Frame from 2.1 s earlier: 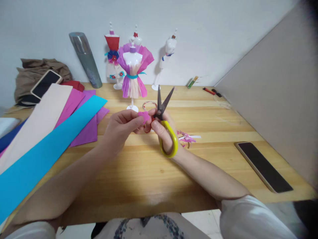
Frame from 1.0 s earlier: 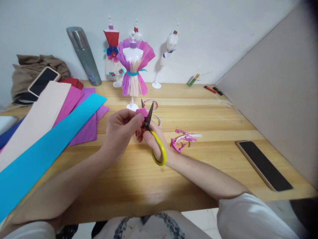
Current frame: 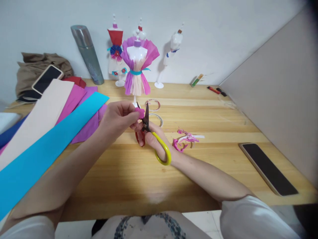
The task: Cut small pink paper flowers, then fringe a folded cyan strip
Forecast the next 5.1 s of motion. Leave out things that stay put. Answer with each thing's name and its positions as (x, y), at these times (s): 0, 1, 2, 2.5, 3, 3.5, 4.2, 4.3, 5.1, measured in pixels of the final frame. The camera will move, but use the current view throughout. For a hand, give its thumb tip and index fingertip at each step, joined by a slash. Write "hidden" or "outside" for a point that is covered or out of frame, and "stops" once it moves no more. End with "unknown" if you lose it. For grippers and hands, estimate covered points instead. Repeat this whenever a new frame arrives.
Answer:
scissors with yellow and red handles: (150, 132) (148, 134) (147, 133) (147, 134) (147, 133) (148, 132) (147, 131) (147, 131) (138, 150)
small pink paper flower: (140, 113) (137, 116) (135, 116) (135, 117) (134, 118) (134, 114) (134, 115) (135, 115) (143, 122)
left hand: (144, 114)/(139, 119) (137, 117)/(135, 120) (135, 119)/(134, 121) (133, 119)/(134, 121) (135, 119)/(133, 121) (137, 115)/(135, 120) (138, 117)/(134, 121) (138, 117)/(134, 121) (148, 125)/(140, 128)
right hand: (145, 133)/(137, 134) (140, 136)/(136, 134) (139, 136)/(138, 138) (138, 136)/(141, 140) (136, 138)/(141, 139) (138, 135)/(142, 136) (137, 134)/(141, 138) (138, 134)/(140, 137) (143, 157)/(135, 146)

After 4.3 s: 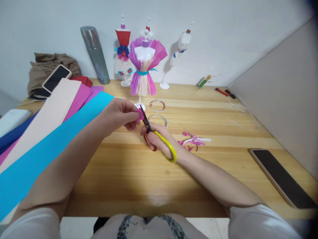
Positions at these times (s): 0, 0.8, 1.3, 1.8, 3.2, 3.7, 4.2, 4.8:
scissors with yellow and red handles: (152, 131) (142, 151) (144, 149) stops
small pink paper flower: (140, 115) (148, 122) (149, 126) (153, 121) (152, 118) (152, 120) (151, 119) (149, 121)
left hand: (144, 117)/(140, 121) (153, 125)/(145, 128) (152, 132)/(149, 134) (160, 124)/(149, 131) (159, 120)/(153, 128) (158, 122)/(151, 130) (155, 124)/(149, 132) (155, 128)/(149, 130)
right hand: (143, 134)/(145, 138) (146, 157)/(139, 146) (148, 124)/(152, 127) (151, 119)/(157, 123) (151, 116)/(156, 121) (151, 117)/(153, 120) (152, 117)/(152, 118) (151, 119)/(149, 123)

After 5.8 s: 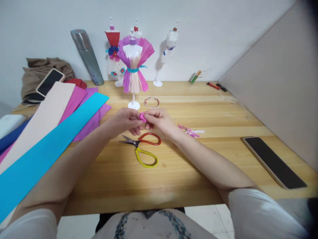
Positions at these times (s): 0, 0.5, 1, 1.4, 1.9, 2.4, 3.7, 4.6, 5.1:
left hand: (145, 125)/(144, 124) (144, 121)/(143, 120) (143, 118)/(142, 118) (145, 120)/(142, 120) (140, 118)/(140, 120) (141, 118)/(137, 123) (146, 117)/(140, 120) (144, 116)/(141, 120) (143, 116)/(140, 120)
right hand: (140, 116)/(141, 121) (143, 115)/(144, 118) (143, 116)/(140, 120) (142, 113)/(144, 118) (143, 115)/(144, 120) (142, 116)/(144, 123) (141, 114)/(147, 119) stops

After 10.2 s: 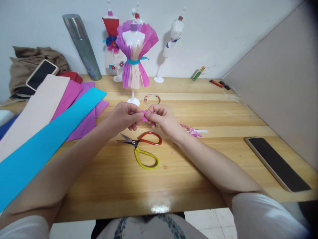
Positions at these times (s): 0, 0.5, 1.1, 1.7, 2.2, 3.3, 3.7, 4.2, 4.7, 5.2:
scissors with yellow and red handles: (140, 145) (140, 145) (140, 145) (140, 145) (140, 145) (137, 137) (167, 109) (190, 114) (183, 111) (178, 107)
small pink paper flower: (145, 117) (144, 118) (145, 115) (145, 114) (145, 115) (137, 98) (147, 106) (156, 122) (156, 122) (157, 118)
left hand: (143, 116)/(140, 123) (144, 117)/(140, 122) (141, 116)/(138, 120) (145, 116)/(139, 119) (147, 117)/(140, 120) (141, 101)/(134, 107) (142, 107)/(145, 110) (147, 121)/(153, 126) (148, 121)/(159, 121) (151, 119)/(157, 121)
right hand: (142, 114)/(147, 118) (142, 116)/(147, 119) (145, 110)/(148, 119) (142, 115)/(148, 118) (141, 117)/(147, 120) (142, 135)/(132, 134) (160, 125)/(155, 111) (155, 128)/(170, 108) (151, 124)/(166, 103) (151, 121)/(163, 101)

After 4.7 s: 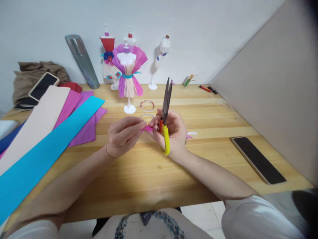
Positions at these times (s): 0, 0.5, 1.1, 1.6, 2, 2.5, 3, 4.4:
scissors with yellow and red handles: (164, 121) (161, 118) (159, 117) (158, 117) (158, 117) (159, 116) (158, 117) (139, 149)
left hand: (141, 127)/(150, 128) (144, 126)/(150, 127) (149, 124)/(146, 128) (148, 126)/(146, 131) (146, 133)/(145, 129) (145, 129)/(143, 132) (152, 122)/(145, 129) (144, 136)/(140, 137)
right hand: (144, 130)/(155, 112) (144, 128)/(153, 110) (145, 127)/(152, 111) (146, 126)/(151, 112) (146, 125)/(152, 112) (148, 124)/(152, 112) (147, 125)/(151, 113) (144, 137)/(142, 141)

